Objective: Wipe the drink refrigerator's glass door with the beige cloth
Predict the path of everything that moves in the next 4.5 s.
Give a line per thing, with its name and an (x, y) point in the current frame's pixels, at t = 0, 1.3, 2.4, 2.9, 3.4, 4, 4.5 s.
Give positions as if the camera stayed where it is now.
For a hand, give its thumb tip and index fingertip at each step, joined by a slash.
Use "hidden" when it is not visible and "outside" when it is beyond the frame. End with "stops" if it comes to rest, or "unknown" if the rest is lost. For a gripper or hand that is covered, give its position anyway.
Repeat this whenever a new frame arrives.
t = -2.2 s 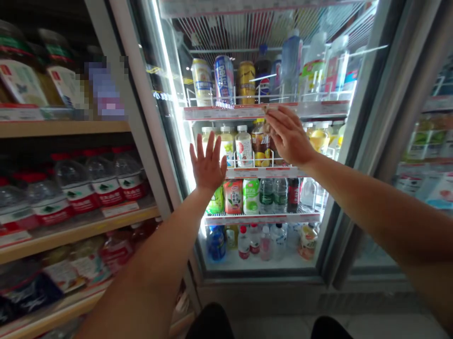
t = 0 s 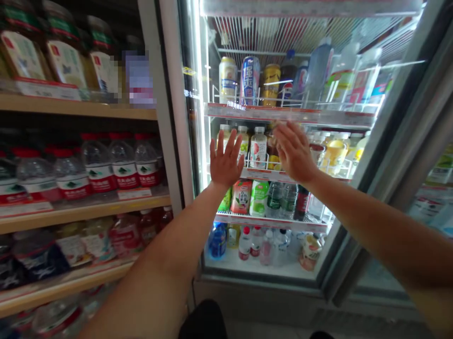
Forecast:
beige cloth: (281, 137) (256, 132) (312, 136) (293, 143) (262, 150) (253, 153) (258, 130)
left hand: (242, 156)/(242, 136) (242, 156)/(241, 137) (241, 156)/(242, 135) (241, 156)/(242, 136) (242, 157)/(241, 135) (249, 165)/(250, 155) (254, 141)/(259, 135)
right hand: (280, 148)/(272, 129) (261, 139)/(245, 128) (306, 154)/(304, 134) (293, 156)/(289, 138) (265, 158)/(260, 138) (278, 158)/(284, 131) (291, 155)/(297, 132)

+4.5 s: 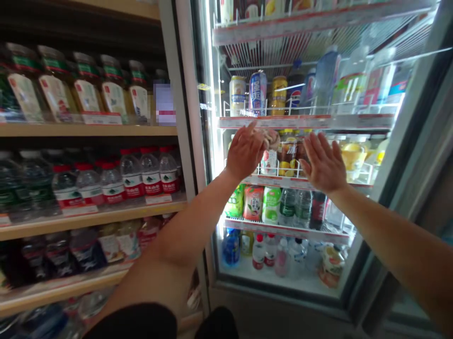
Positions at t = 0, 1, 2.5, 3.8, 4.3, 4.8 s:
beige cloth: (266, 138) (268, 138) (267, 131) (266, 122) (262, 118) (274, 126)
left hand: (262, 149)/(267, 143) (259, 153)/(272, 136) (261, 143)/(276, 130) (259, 137)/(277, 127) (259, 134)/(275, 121) (268, 138)/(284, 126)

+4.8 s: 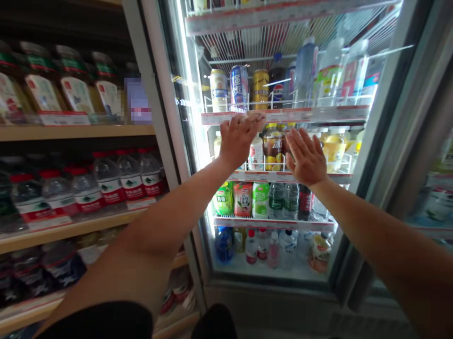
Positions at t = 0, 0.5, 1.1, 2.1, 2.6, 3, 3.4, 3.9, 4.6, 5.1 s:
beige cloth: (255, 121) (271, 145) (256, 118) (263, 128) (260, 153) (250, 167) (236, 170) (237, 168) (218, 134) (248, 137)
left hand: (250, 133)/(264, 120) (261, 149)/(278, 142) (251, 136)/(270, 120) (257, 141)/(276, 128) (248, 155)/(266, 147) (241, 170)/(259, 164) (228, 175)/(244, 168) (228, 175)/(245, 168) (219, 150)/(223, 131) (244, 151)/(257, 135)

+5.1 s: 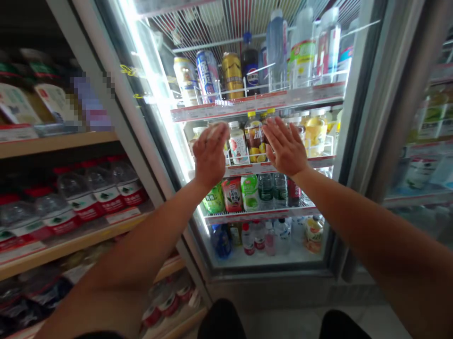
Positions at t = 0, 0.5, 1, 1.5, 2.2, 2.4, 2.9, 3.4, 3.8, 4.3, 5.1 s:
beige cloth: (221, 131) (260, 141) (253, 152) (248, 165) (224, 129) (213, 143) (205, 126) (201, 116) (217, 110) (226, 132) (251, 126)
left hand: (219, 146)/(229, 127) (255, 157)/(273, 142) (213, 171)/(208, 152) stops
right hand: (269, 145)/(260, 123) (263, 156)/(255, 142) (261, 157)/(250, 152) (253, 174)/(233, 171) (229, 142)/(217, 123) (215, 149)/(202, 140) (216, 141)/(199, 132) (212, 134)/(194, 118) (227, 126)/(209, 109) (235, 144)/(218, 132) (256, 143)/(241, 127)

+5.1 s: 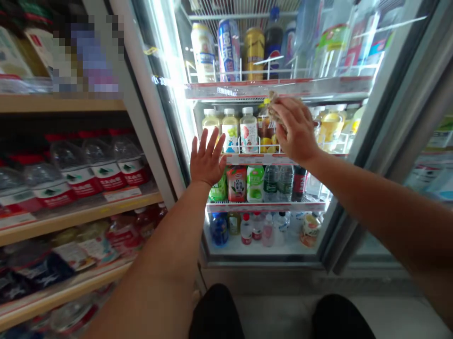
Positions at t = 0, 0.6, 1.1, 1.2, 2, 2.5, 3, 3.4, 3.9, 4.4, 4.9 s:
beige cloth: (276, 109) (282, 142) (299, 143) (302, 143) (262, 136) (243, 126) (229, 134) (247, 138) (264, 106) (268, 118) (279, 126)
left hand: (225, 156)/(225, 134) (225, 156)/(224, 133) (225, 155)/(224, 133) (225, 156)/(225, 133) (225, 155)/(225, 134) (225, 156)/(225, 135) (244, 166)/(253, 147) (243, 151)/(252, 139) (259, 130)/(266, 102) (264, 139)/(277, 120) (261, 139)/(285, 127)
right hand: (277, 130)/(264, 109) (288, 154)/(273, 143) (302, 161)/(293, 146) (302, 160)/(296, 144) (267, 151)/(254, 137) (251, 137)/(236, 120) (240, 149)/(235, 113) (292, 139)/(296, 115) (295, 138)/(295, 114) stops

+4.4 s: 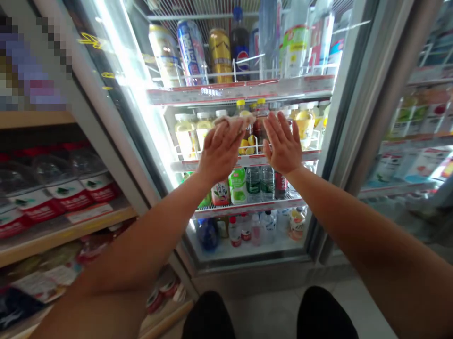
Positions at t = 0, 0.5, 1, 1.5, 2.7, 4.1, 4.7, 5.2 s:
beige cloth: (235, 123) (246, 131) (238, 115) (227, 102) (200, 132) (168, 136) (193, 140) (214, 140)
left hand: (233, 145)/(244, 125) (231, 145)/(252, 132) (226, 132)/(240, 114) (216, 129)/(229, 107) (187, 151)/(204, 139) (169, 161)/(173, 140) (189, 163)/(199, 143) (204, 157)/(218, 140)

